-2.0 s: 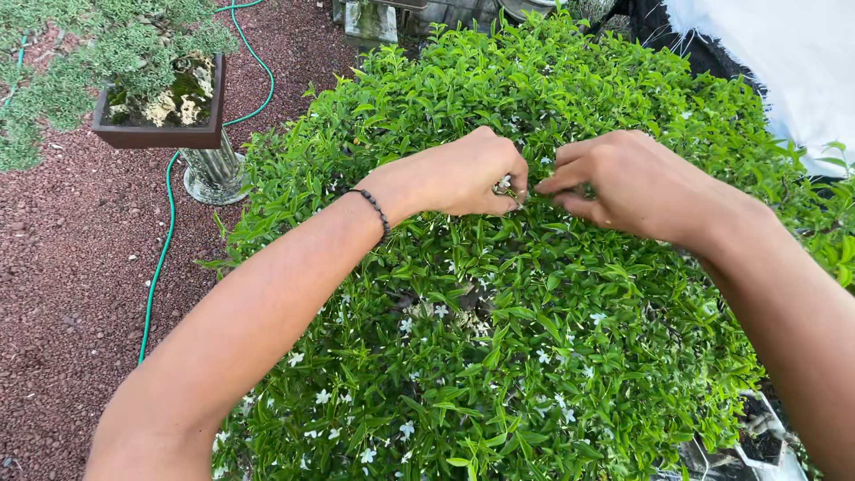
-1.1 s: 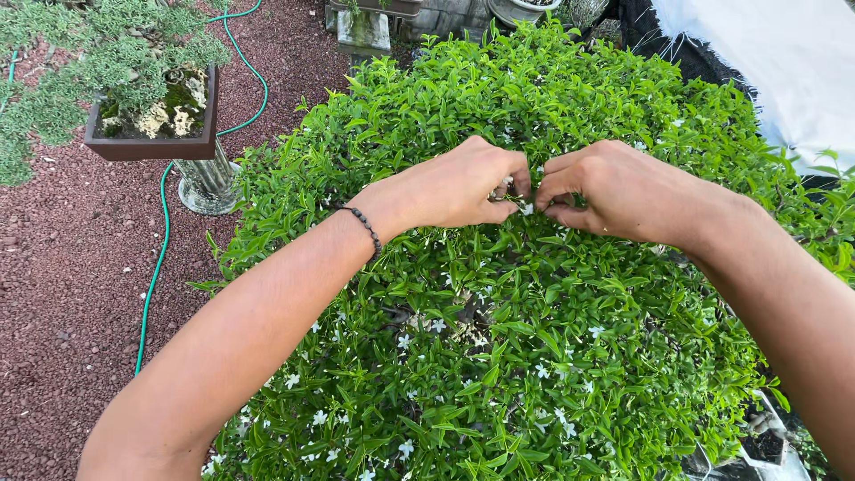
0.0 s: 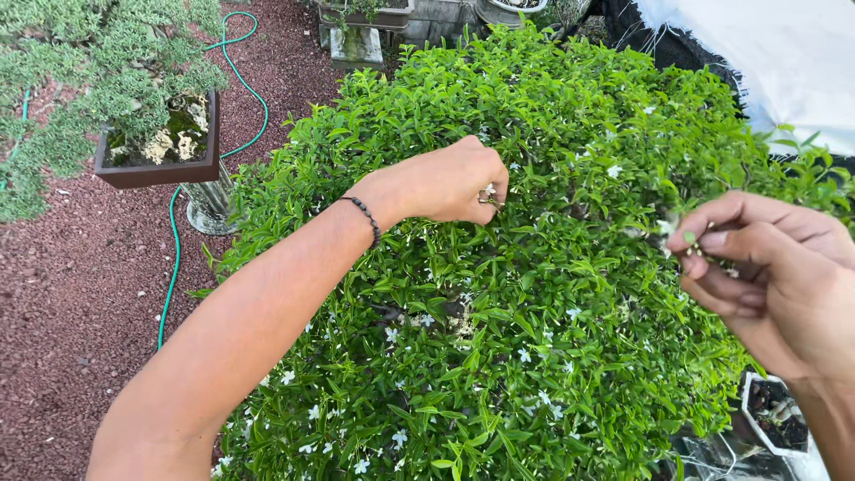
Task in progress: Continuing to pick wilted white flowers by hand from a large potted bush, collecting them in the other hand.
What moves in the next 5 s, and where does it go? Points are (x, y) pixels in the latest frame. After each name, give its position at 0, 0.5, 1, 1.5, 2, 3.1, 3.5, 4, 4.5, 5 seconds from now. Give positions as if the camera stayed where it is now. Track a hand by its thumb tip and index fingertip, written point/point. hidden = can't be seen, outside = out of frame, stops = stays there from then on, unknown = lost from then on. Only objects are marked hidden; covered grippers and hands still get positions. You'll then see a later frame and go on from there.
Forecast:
bunch of wilted white flowers: (488, 195) (463, 179) (455, 220) (447, 207) (455, 224) (494, 281) (406, 327) (411, 312) (444, 296) (448, 274)
bunch of wilted white flowers: (684, 243) (764, 376) (802, 478) (781, 479) (763, 472) (723, 475) (558, 335) (543, 323) (596, 327) (672, 401)
left hand: (490, 217)/(495, 216) (488, 208)/(479, 211) (474, 248)/(475, 239) (471, 234)/(468, 239) (460, 215)/(473, 224) (520, 307)/(522, 309) (404, 313)/(420, 314) (443, 324)/(452, 316) (471, 299)/(480, 277) (479, 296)/(489, 286)
right hand: (712, 253)/(684, 246) (793, 393)/(768, 392) outside outside (802, 470)/(770, 480) (753, 458)/outside (528, 343)/(542, 330) (529, 323)/(540, 319) (603, 344)/(599, 347) (689, 413)/(679, 408)

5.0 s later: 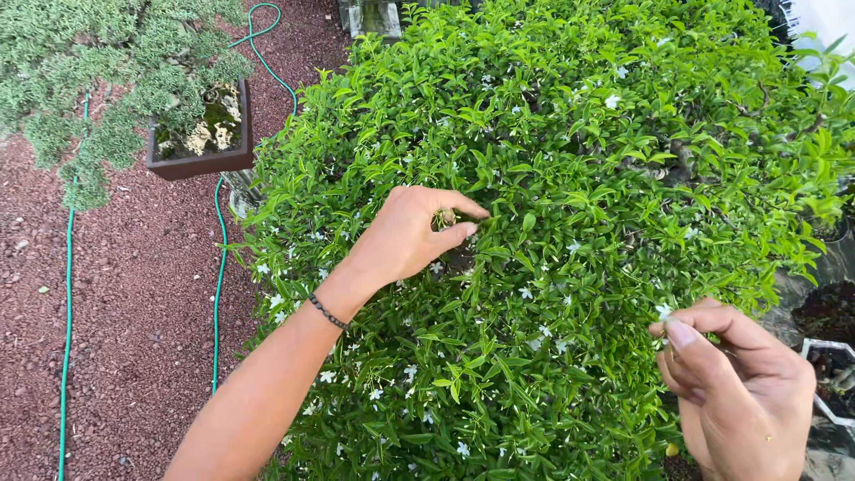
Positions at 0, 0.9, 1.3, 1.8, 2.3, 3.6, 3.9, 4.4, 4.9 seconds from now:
bunch of wilted white flowers: (445, 218) (432, 250) (454, 254) (399, 235) (418, 229) (390, 232) (383, 234) (387, 233) (401, 217)
bunch of wilted white flowers: (664, 325) (650, 352) (650, 360) (628, 343) (530, 266) (467, 225) (463, 220) (485, 224) (567, 234)
left hand: (475, 237)/(486, 229) (466, 268)/(464, 269) (503, 275)/(481, 285) (436, 240)/(441, 252) (444, 231)/(440, 222) (411, 237)/(417, 238) (402, 245)/(414, 238) (393, 238)/(408, 233) (424, 222)/(437, 221)
right hand: (680, 335)/(671, 331) (674, 358)/(653, 349) (672, 367)/(652, 362) (650, 344)/(631, 337) (530, 279)/(534, 291) (454, 234)/(464, 225) (459, 230)/(465, 218) (468, 233)/(469, 233) (584, 249)/(581, 234)

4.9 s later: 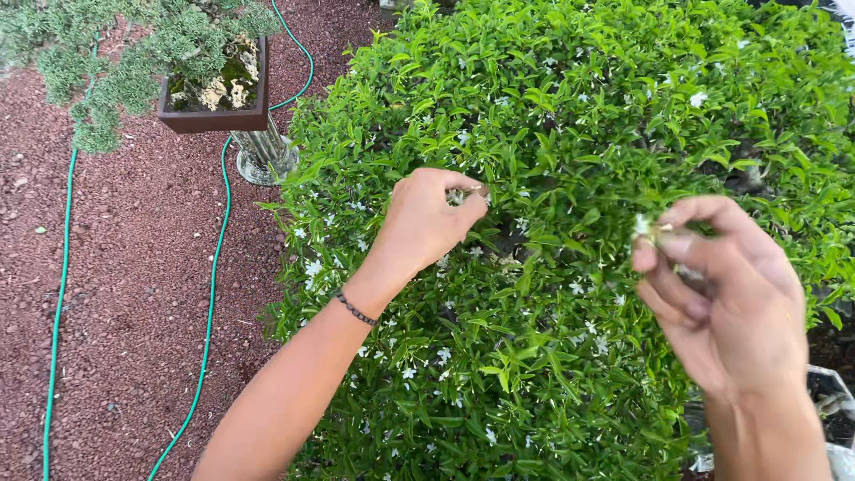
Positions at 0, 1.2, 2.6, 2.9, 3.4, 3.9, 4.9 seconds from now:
bunch of wilted white flowers: (457, 196) (496, 225) (546, 262) (561, 283) (561, 285) (564, 284) (573, 282)
bunch of wilted white flowers: (655, 232) (718, 302) (797, 332) (794, 358) hidden hidden (751, 317)
left hand: (484, 204)/(492, 205) (513, 232)/(528, 230) (586, 273)/(575, 276) (591, 306)/(589, 281) (599, 309)/(591, 295) (630, 298)/(608, 295) (612, 309)/(607, 309)
right hand: (672, 250)/(673, 234) (729, 284)/(694, 298) (791, 329)/(803, 332) (782, 355)/(761, 334) (743, 356)/(710, 337) (649, 342)/(645, 302) (734, 320)/(741, 320)

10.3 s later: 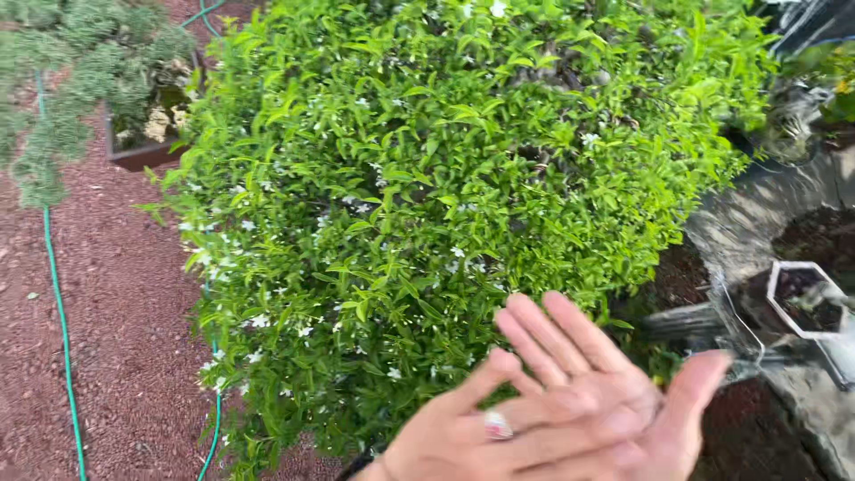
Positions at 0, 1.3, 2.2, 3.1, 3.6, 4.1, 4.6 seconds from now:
bunch of wilted white flowers: hidden hidden hidden (339, 363) (390, 354) (371, 371) (361, 365)
left hand: (547, 461)/(578, 434) (351, 356)/(336, 347) (350, 348)/(343, 338) (351, 388)/(342, 373) (397, 368)/(391, 361) (372, 386)/(375, 378) (363, 382)/(363, 370)
right hand: (727, 373)/(550, 316) (401, 329)/(391, 318) (399, 336)/(396, 324) (451, 363)/(462, 357) (484, 340)/(484, 330) (454, 325)/(450, 305) (450, 321)/(460, 324)

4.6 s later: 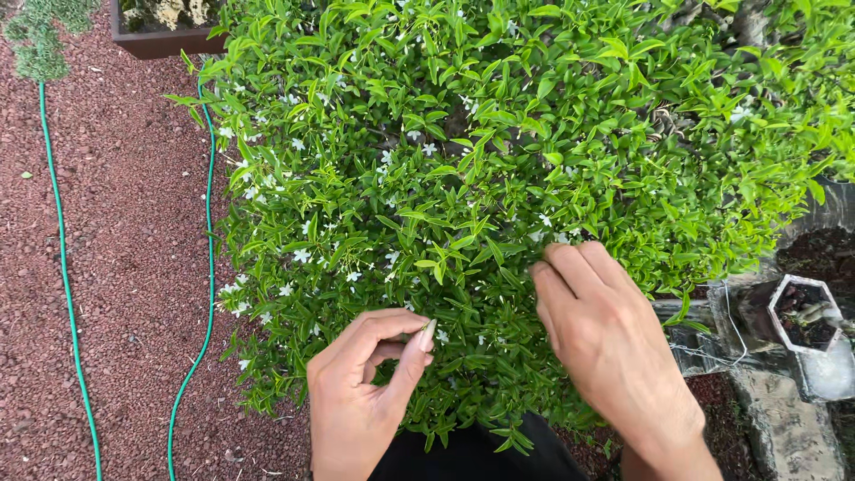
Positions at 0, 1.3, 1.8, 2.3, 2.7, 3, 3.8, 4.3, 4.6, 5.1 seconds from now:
bunch of wilted white flowers: (429, 330) hidden hidden hidden hidden hidden (506, 266) (378, 317) (371, 311) (349, 302)
bunch of wilted white flowers: hidden (667, 275) (527, 208) hidden hidden hidden (586, 154) (530, 208) (501, 214) (517, 205)
left hand: (430, 348)/(431, 335) (505, 265)/(510, 252) (500, 276)/(501, 282) (505, 276)/(493, 296) (505, 275)/(496, 293) (505, 275)/(493, 297) (494, 294)/(498, 283) (360, 330)/(383, 316) (369, 308)/(375, 320) (338, 297)/(366, 296)
right hand: (532, 296)/(541, 302) (678, 294)/(688, 282) (569, 264)/(576, 267) (524, 249)/(558, 260) (535, 258)/(560, 265) (546, 258)/(555, 268) (602, 177)/(588, 161) (518, 223)/(504, 213) (494, 218)/(498, 203) (503, 217)/(502, 200)

